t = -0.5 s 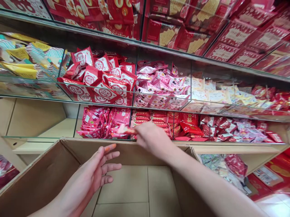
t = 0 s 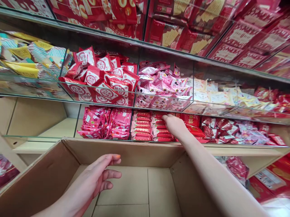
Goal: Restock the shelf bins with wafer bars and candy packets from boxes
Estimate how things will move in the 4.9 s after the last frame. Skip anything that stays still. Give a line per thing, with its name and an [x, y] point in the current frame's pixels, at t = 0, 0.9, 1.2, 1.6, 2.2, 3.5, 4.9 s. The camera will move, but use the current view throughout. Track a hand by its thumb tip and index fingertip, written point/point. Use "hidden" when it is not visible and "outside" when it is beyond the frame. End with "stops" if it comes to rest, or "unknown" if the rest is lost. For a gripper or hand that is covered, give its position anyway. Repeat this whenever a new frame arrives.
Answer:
red wafer bar: hidden hidden hidden hidden [113, 166] [126, 152] [149, 119]
left hand: [113, 158]/[118, 155] [114, 161]/[118, 159] [116, 158]/[122, 156] [118, 145]/[126, 143] [121, 157]/[123, 145] [126, 158]/[126, 151] [120, 156]/[121, 155]
right hand: [168, 121]/[164, 121] [151, 120]/[154, 114] [152, 123]/[151, 113] [140, 138]/[131, 130] [123, 166]/[116, 164] [153, 135]/[154, 133] [151, 119]/[149, 117]

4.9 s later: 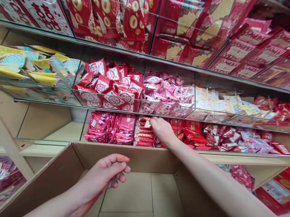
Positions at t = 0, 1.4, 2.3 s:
left hand: [126, 159]/[127, 159] [138, 170]/[139, 171] [137, 171]/[139, 174]
right hand: [155, 124]/[153, 122] [146, 153]/[145, 150] [159, 144]/[156, 140]

